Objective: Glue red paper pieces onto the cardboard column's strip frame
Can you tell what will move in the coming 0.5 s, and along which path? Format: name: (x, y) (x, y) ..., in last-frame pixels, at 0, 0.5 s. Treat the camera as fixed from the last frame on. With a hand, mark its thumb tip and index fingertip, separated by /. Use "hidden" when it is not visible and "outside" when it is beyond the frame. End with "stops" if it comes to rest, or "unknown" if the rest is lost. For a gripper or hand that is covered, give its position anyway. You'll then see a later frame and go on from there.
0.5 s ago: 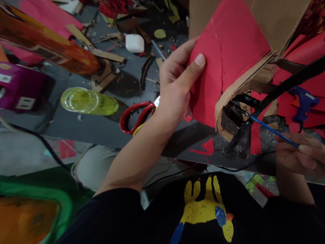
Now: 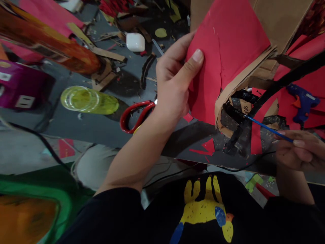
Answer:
thin blue paintbrush: (272, 130) (282, 126)
left hand: (200, 63)/(207, 28) (198, 70)/(203, 22)
right hand: (284, 153)/(282, 145) outside/(322, 126)

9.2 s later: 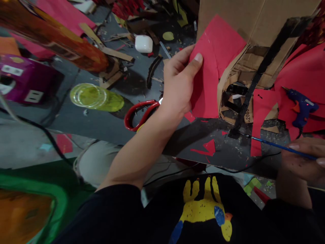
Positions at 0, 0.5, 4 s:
cardboard frame with red paper and black strips: (230, 77) (234, 83) (233, 86)
thin blue paintbrush: hidden (293, 126) (280, 137)
left hand: (204, 56)/(209, 42) (212, 57)/(215, 50) (215, 60)/(217, 52)

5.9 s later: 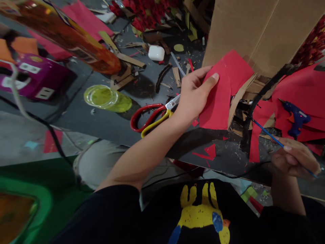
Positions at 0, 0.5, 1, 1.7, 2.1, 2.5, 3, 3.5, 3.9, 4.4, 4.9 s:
thin blue paintbrush: hidden (270, 140) (273, 140) (264, 134) (268, 134) (271, 133) (273, 133) (284, 129) (293, 125) (295, 127) (303, 127)
left hand: (220, 74)/(224, 69) (219, 74)/(225, 71) (221, 72)/(223, 66) (221, 74)/(225, 69) (225, 76)/(227, 65) (226, 77)/(228, 66) (227, 76)/(229, 65) (226, 77)/(226, 63) (221, 72)/(219, 61) (214, 72)/(215, 63) (223, 71)/(217, 63)

